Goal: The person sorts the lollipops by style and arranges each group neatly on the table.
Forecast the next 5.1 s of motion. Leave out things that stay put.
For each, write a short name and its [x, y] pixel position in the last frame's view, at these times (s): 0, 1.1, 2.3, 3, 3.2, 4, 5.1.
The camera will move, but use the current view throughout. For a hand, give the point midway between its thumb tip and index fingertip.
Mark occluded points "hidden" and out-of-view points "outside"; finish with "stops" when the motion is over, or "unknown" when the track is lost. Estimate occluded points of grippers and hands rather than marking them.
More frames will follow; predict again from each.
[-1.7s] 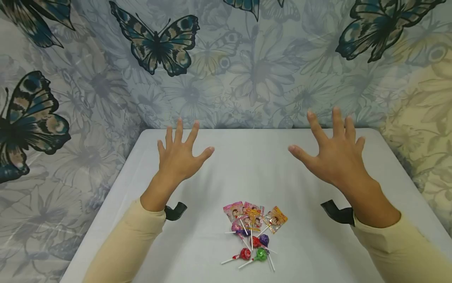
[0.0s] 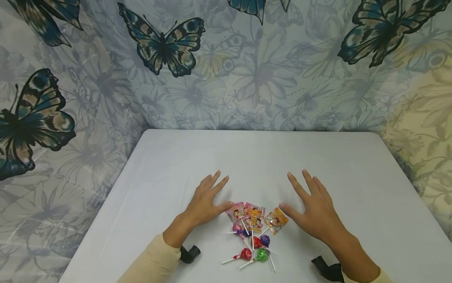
left hand: [236, 191] [240, 209] [243, 215] [244, 217] [244, 216] [243, 215] [239, 210]
right hand: [291, 190] [285, 219] [280, 221] stops

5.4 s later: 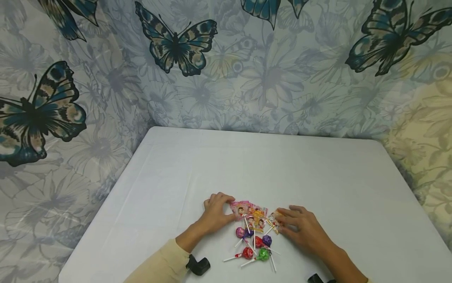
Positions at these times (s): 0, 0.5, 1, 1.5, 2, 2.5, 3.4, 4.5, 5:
flat lollipop in pink wrapper: [242, 210] [241, 210] [241, 210] [241, 210] [239, 199] [236, 201] [234, 190] [230, 162] [229, 159]
left hand: [243, 209] [242, 207] [241, 208] [240, 208] [234, 197] [234, 194] [232, 182] [230, 153] [229, 150]

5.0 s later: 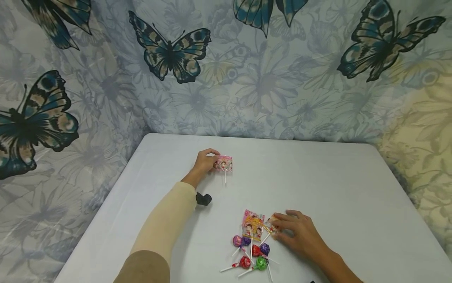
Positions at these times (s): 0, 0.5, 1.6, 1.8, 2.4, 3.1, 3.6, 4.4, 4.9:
flat lollipop in orange wrapper: [271, 226] [271, 226] [271, 226] [271, 226] [271, 226] [271, 226] [277, 226] [277, 226] [280, 222]
right hand: [279, 231] [279, 231] [279, 232] [280, 231] [280, 232] [283, 228] [291, 223] [295, 224] [297, 218]

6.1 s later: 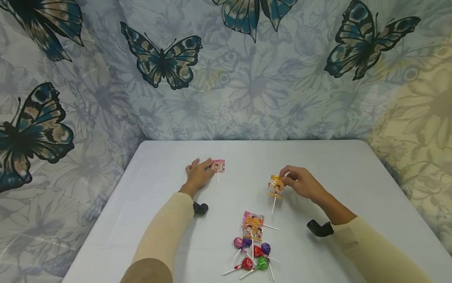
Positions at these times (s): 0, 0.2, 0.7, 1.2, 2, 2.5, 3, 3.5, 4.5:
flat lollipop in orange wrapper: [276, 187] [272, 182] [263, 175] [254, 170] [247, 167] [243, 166] [242, 166] [240, 167] [238, 167]
right hand: [287, 180] [282, 174] [272, 166] [262, 161] [254, 159] [251, 158] stops

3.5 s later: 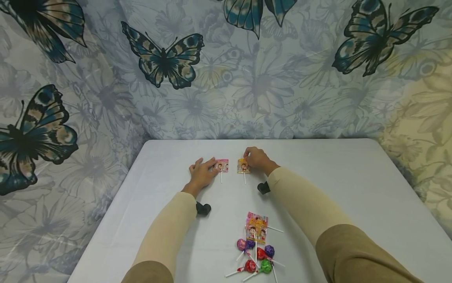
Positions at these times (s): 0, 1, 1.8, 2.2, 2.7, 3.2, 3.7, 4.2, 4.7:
right hand: [252, 159] [252, 157] [259, 165] [262, 172] [262, 182] [264, 202] [268, 219] [271, 223] [272, 225]

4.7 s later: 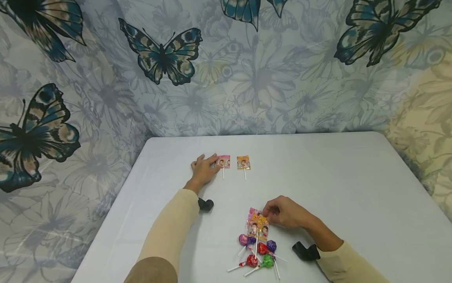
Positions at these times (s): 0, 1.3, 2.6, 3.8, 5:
flat lollipop in orange wrapper: [258, 226] [260, 216] [272, 181] [269, 160] [267, 162]
right hand: [273, 220] [270, 212] [282, 176] [279, 154] [276, 155]

